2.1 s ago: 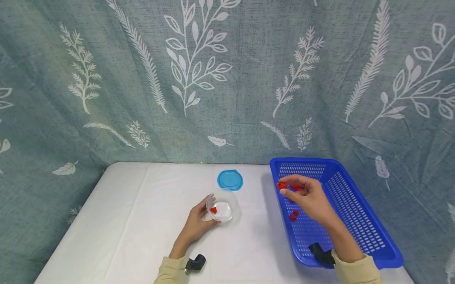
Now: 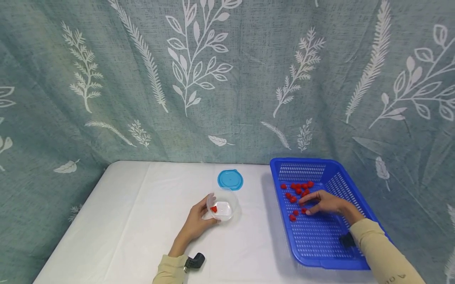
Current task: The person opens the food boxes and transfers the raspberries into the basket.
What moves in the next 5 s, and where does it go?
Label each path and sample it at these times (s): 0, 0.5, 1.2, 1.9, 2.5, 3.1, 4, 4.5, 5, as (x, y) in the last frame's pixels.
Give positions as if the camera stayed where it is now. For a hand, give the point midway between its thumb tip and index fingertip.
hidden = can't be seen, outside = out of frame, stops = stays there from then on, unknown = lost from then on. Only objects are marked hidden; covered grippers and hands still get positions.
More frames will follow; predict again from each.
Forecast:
right hand: (305, 206) (292, 186) (246, 188) (229, 191) (224, 200) (223, 204) stops

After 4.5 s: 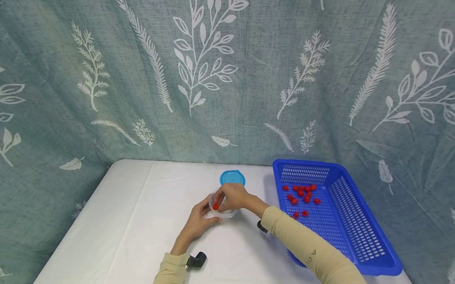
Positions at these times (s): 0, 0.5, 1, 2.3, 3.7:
red raspberry: (215, 207) (216, 206) (221, 200) (274, 169) (299, 204)
right hand: (223, 205) (223, 203) (226, 200) (276, 170) (302, 203)

